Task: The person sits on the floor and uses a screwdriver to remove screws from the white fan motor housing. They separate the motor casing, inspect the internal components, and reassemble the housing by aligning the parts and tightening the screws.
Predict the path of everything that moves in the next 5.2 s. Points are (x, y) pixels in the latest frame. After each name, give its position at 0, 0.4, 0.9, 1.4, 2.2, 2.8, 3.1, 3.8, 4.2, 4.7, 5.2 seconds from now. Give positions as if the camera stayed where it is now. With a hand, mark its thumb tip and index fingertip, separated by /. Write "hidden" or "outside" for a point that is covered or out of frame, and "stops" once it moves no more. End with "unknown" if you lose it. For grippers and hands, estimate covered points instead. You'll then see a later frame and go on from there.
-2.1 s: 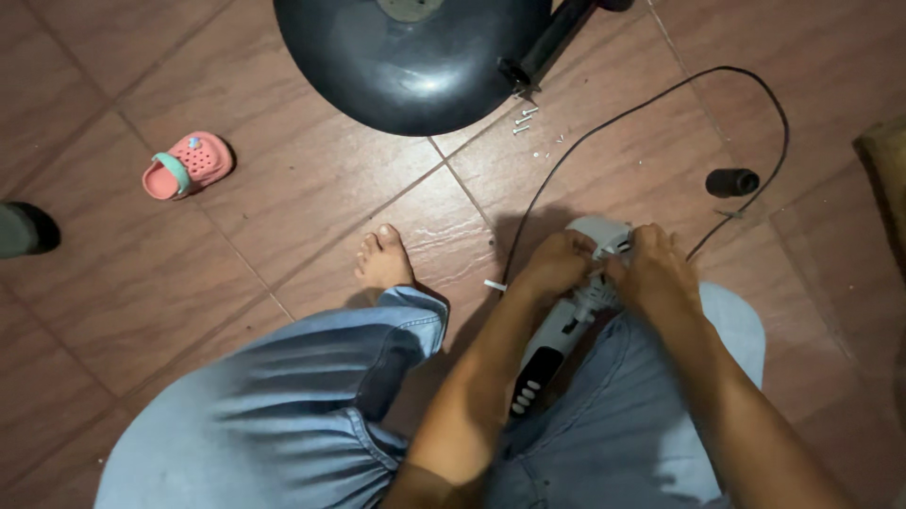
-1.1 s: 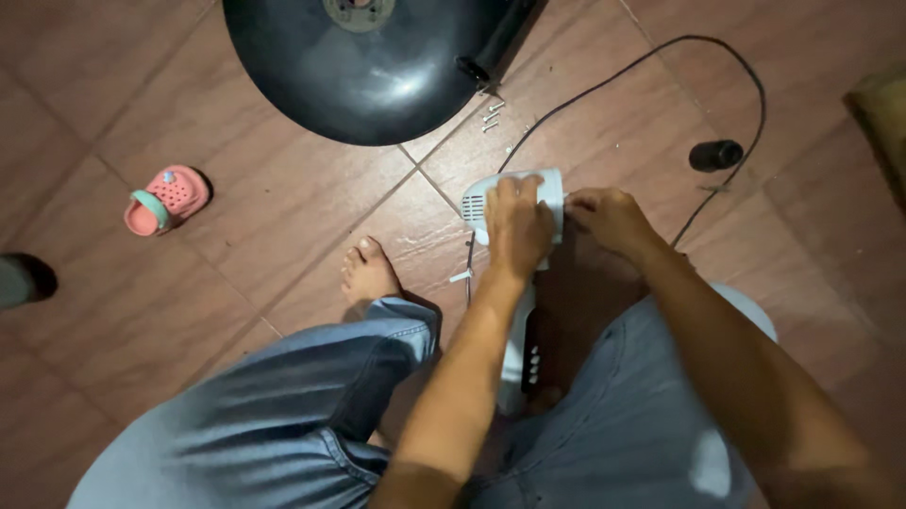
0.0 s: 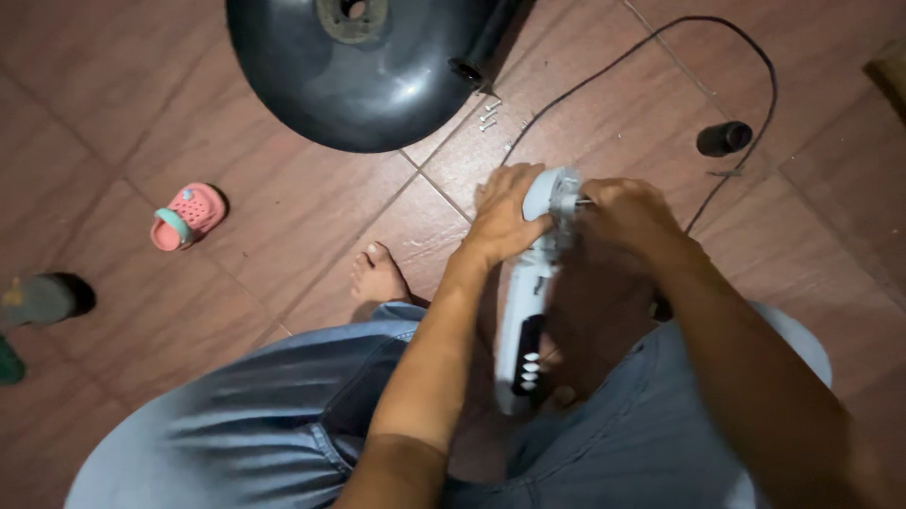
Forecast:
white fan motor housing with control column: (538, 257) (551, 265) (550, 267) (546, 269) (546, 266) (548, 268) (550, 267) (548, 269) (548, 270) (549, 267) (551, 275)
left hand: (553, 226)/(541, 171) (530, 232)/(542, 179) (536, 234)/(532, 197) (528, 223)/(522, 214) (539, 227)/(537, 219) (539, 230)/(540, 220) (536, 224)/(542, 222) (536, 223)/(541, 223) (539, 231)/(538, 226) (536, 232)/(534, 227) (529, 227)/(527, 223)
right hand: (579, 213)/(586, 202) (567, 225)/(581, 225) (542, 221)/(538, 208) (543, 220)/(529, 212) (540, 231)/(532, 210) (546, 237)/(529, 211) (545, 235)/(530, 212) (546, 231)/(534, 212) (544, 233)/(535, 214) (542, 231)/(527, 195) (544, 213)/(532, 194)

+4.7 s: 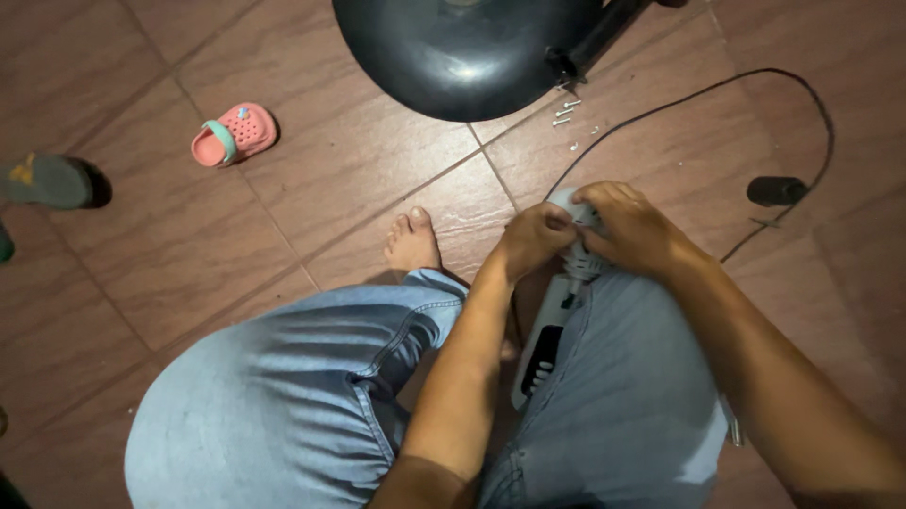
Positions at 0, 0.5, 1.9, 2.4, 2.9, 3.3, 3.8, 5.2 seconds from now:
white fan motor housing with control column: (578, 267) (575, 275) (626, 270) (610, 262) (592, 270) (581, 251) (597, 262) (602, 250)
left hand: (571, 233)/(568, 229) (562, 228)/(561, 224) (633, 228)/(644, 195) (628, 202)/(618, 194) (640, 224)/(640, 195) (617, 186)/(614, 168) (618, 135)/(611, 164) (594, 161)/(586, 174)
right hand: (581, 233)/(575, 198) (586, 217)/(578, 198) (666, 243)/(706, 194) (646, 249)/(690, 199) (644, 250)/(669, 251) (610, 288)/(618, 273) (562, 292)/(605, 286) (564, 284)/(616, 282)

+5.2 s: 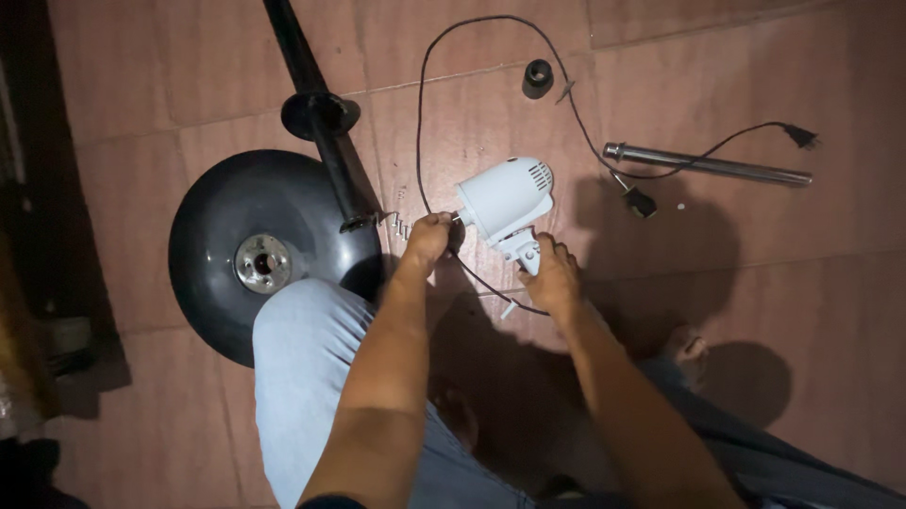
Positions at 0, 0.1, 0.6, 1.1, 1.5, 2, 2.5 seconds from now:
white fan motor housing with control column: (517, 233) (517, 230) (516, 229) (522, 282) stops
left hand: (447, 214)/(457, 222) (447, 220)/(456, 219) (433, 198)/(441, 198) (474, 188)/(477, 173) (528, 181)/(533, 154) unknown
right hand: (522, 277)/(540, 234) (524, 273)/(541, 230) (533, 261)/(543, 232) (576, 211)/(573, 202) (578, 156)/(578, 141) unknown

